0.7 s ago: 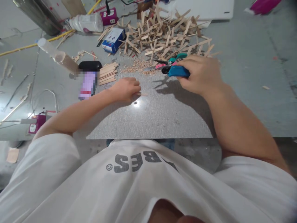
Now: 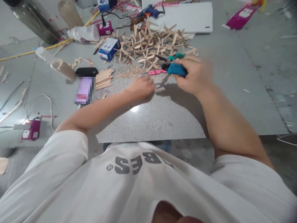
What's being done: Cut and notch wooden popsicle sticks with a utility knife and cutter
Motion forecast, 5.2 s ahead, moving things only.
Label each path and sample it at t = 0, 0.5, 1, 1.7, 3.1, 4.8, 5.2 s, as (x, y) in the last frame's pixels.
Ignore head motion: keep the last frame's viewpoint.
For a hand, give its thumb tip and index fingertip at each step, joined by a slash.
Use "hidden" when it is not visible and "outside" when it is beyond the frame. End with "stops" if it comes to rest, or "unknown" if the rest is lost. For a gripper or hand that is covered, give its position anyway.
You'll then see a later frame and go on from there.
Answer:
blue utility knife: (176, 69) (157, 91) (156, 86) (141, 92) (153, 101) (153, 92) (151, 101)
wooden popsicle stick: (129, 94) (123, 90) (131, 103) (130, 110) (135, 111) (134, 115) (131, 114)
green-handled needle-nose pliers: (170, 59) (152, 84) (150, 84) (143, 86) stops
left hand: (150, 90)/(149, 91) (119, 94)/(120, 96) (125, 105)/(127, 103) (123, 117)/(123, 120) (129, 117)/(132, 118) (131, 125)/(134, 118) (131, 125)/(135, 102)
right hand: (174, 74)/(168, 65) (160, 93)/(154, 89) (150, 90)/(150, 87) (137, 95)/(137, 95) (142, 102)/(138, 96) (146, 93)/(146, 81) unknown

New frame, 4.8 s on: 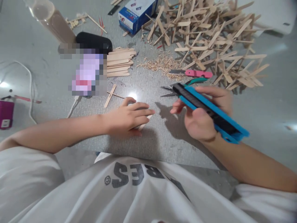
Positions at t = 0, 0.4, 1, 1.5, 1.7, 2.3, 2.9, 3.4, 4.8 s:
blue utility knife: (210, 113) (197, 123) (182, 135) (180, 134) stops
left hand: (140, 132)/(146, 124) (142, 133)/(156, 108) (143, 132)/(156, 112) (143, 135)/(156, 115) (143, 136)/(155, 116) (141, 136)/(152, 113) (142, 138)/(151, 114) stops

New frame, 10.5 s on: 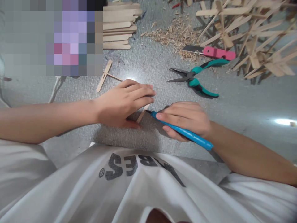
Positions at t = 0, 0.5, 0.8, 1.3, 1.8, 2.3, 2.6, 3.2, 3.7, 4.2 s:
blue utility knife: (181, 130) (181, 130) (181, 130) (182, 130) (184, 129) (185, 131) (186, 130) (179, 138) (186, 134) (183, 128)
wooden popsicle stick: (143, 112) (143, 112) (143, 113) (143, 113) (143, 113) (141, 112) (141, 112) (141, 113) (146, 105) (146, 105)
left hand: (142, 124)/(153, 103) (141, 124)/(153, 104) (141, 124)/(154, 105) (141, 124)/(153, 105) (140, 123)/(152, 105) (139, 123)/(150, 103) (139, 122)/(150, 102) (140, 128)/(149, 101) (143, 119)/(143, 101) (141, 119)/(143, 104)
right hand: (163, 124)/(155, 119) (162, 126)/(155, 120) (162, 126)/(156, 120) (163, 124)/(154, 118) (165, 123)/(152, 117) (164, 123)/(155, 117) (164, 124)/(157, 118) (161, 130)/(152, 126) (164, 125)/(158, 118) (162, 121)/(156, 113)

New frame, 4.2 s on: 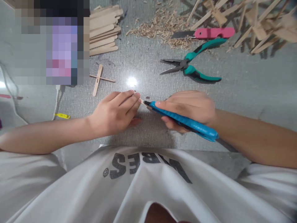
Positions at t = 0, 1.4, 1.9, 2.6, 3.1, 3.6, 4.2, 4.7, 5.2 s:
blue utility knife: (182, 120) (177, 126) (179, 124) (180, 124) (182, 124) (187, 124) (176, 130) (174, 130) (185, 124)
left hand: (141, 117)/(140, 102) (141, 118)/(141, 104) (142, 115)/(138, 108) (142, 115)/(135, 108) (141, 115)/(135, 108) (141, 115)/(135, 105) (141, 117)/(144, 98) (144, 118)/(151, 99) (140, 120)/(154, 93)
right hand: (160, 116)/(151, 108) (159, 121)/(151, 114) (161, 119)/(152, 112) (162, 119)/(151, 110) (164, 119)/(153, 109) (168, 119)/(156, 112) (160, 123)/(153, 116) (159, 125)/(152, 118) (164, 117)/(153, 113)

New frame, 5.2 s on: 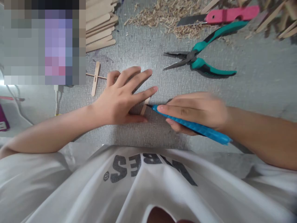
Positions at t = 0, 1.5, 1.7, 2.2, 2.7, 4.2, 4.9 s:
blue utility knife: (190, 125) (195, 126) (196, 127) (196, 127) (199, 119) (202, 118) (197, 124)
left hand: (142, 118)/(157, 90) (143, 119)/(156, 91) (145, 118)/(156, 93) (145, 118)/(155, 93) (137, 102)/(139, 102) (143, 104)/(132, 107) (143, 119)/(138, 120)
right hand: (167, 117)/(155, 113) (172, 117)/(158, 116) (173, 119)/(159, 116) (174, 121)/(159, 116) (172, 115)/(157, 111) (175, 112)/(158, 111) (172, 116)/(157, 113)

